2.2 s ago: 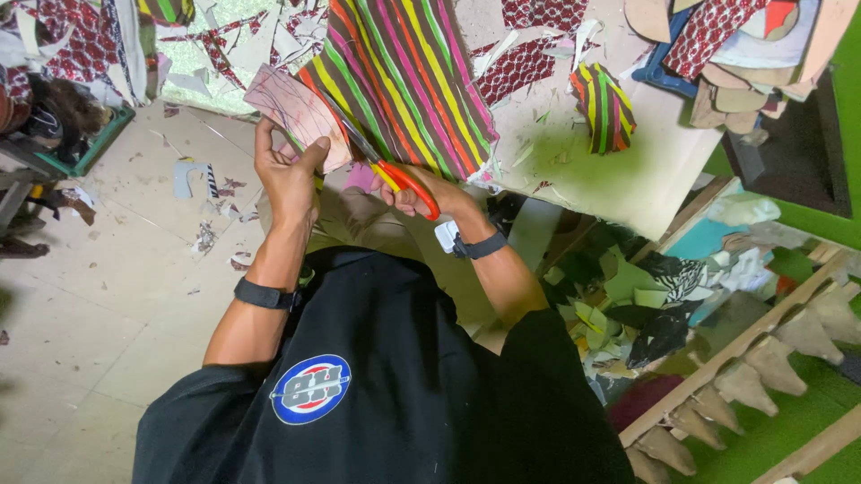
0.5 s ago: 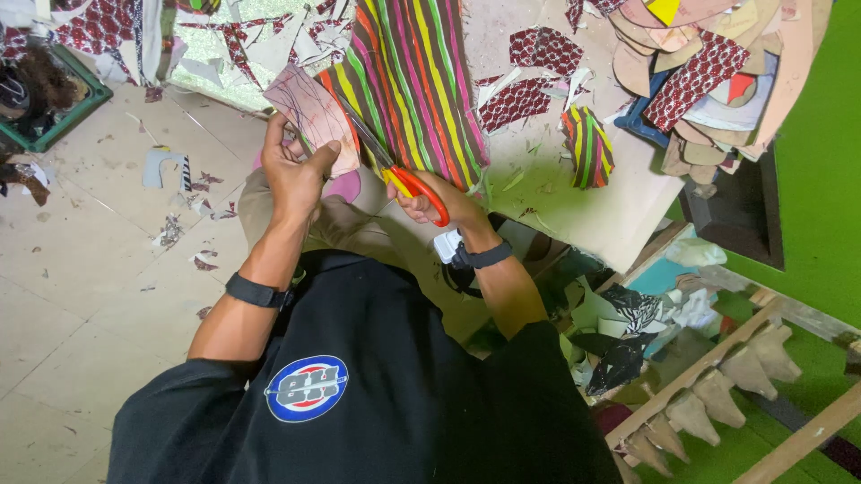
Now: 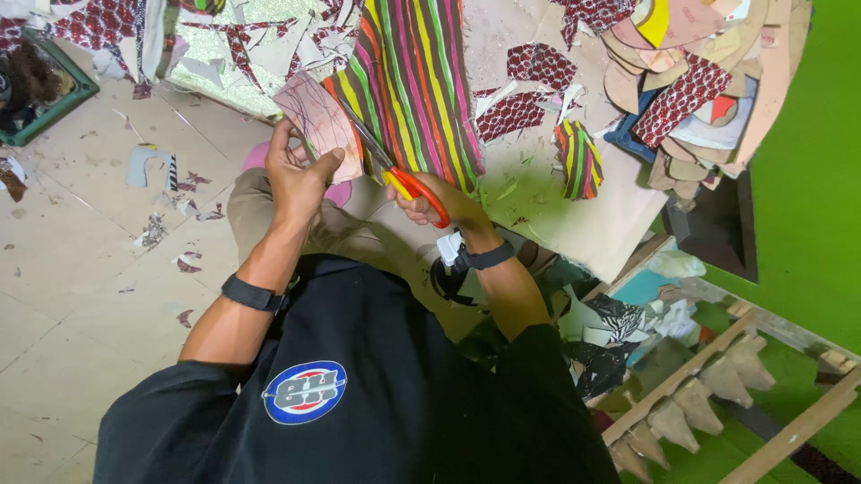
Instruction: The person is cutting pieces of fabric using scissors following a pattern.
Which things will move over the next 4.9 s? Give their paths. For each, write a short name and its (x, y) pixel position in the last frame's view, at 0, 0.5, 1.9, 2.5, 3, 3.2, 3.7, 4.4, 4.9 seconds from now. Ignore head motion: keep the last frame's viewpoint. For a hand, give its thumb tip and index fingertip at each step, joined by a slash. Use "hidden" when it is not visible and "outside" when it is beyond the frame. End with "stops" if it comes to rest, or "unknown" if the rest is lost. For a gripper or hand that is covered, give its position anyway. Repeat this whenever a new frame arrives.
orange and yellow handled scissors: (390, 171) (389, 164) (389, 158) (392, 158) (390, 155) stops
right hand: (417, 204)/(391, 198) (412, 195)/(390, 194) (422, 187)/(394, 191) (406, 197)/(402, 190) (408, 184)/(406, 189) (429, 176)/(394, 184) (427, 177)/(400, 185) (433, 177)/(405, 186) (423, 177)/(402, 186)

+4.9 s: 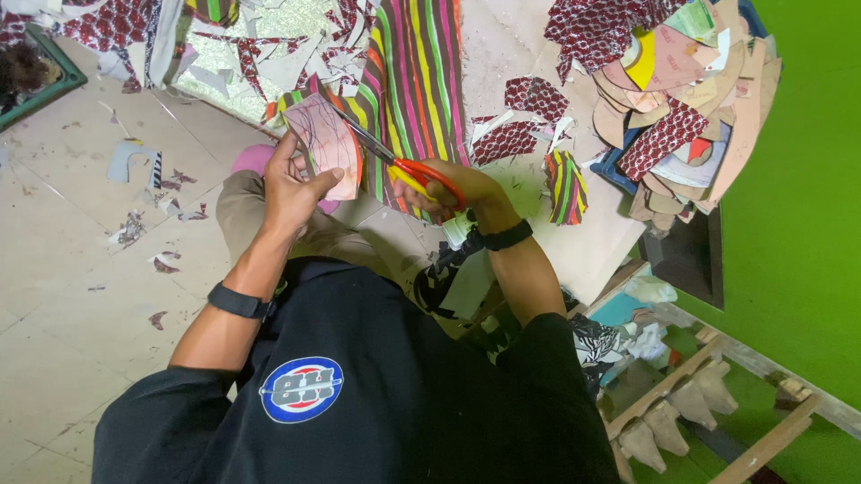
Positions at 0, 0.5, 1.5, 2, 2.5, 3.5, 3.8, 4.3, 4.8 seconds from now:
orange and yellow handled scissors: (393, 161) (426, 176) (385, 165) (548, 188) (577, 231) (428, 153) (435, 148) (424, 136) (413, 124)
pink paper pattern piece: (324, 144) (329, 147) (341, 172) (494, 140) (434, 134) (330, 99) (337, 99) (344, 110) (342, 111)
large multicolor striped fabric: (413, 100) (426, 125) (426, 125) (446, 203) (542, 133) (453, 27) stops
left hand: (341, 172)/(324, 128) (339, 179)/(328, 133) (346, 175)/(345, 148) (509, 116)/(512, 105) (465, 103)/(476, 83) (338, 100)/(328, 70) (345, 103)/(339, 75) (351, 112)/(343, 82) (352, 111)/(341, 78)
right hand: (426, 189)/(402, 196) (417, 205)/(421, 200) (362, 203)/(376, 192) (523, 161)/(528, 164) (541, 245)/(546, 240) (432, 180)/(440, 158) (445, 172)/(432, 161) (440, 159)/(430, 159) (440, 161)/(416, 150)

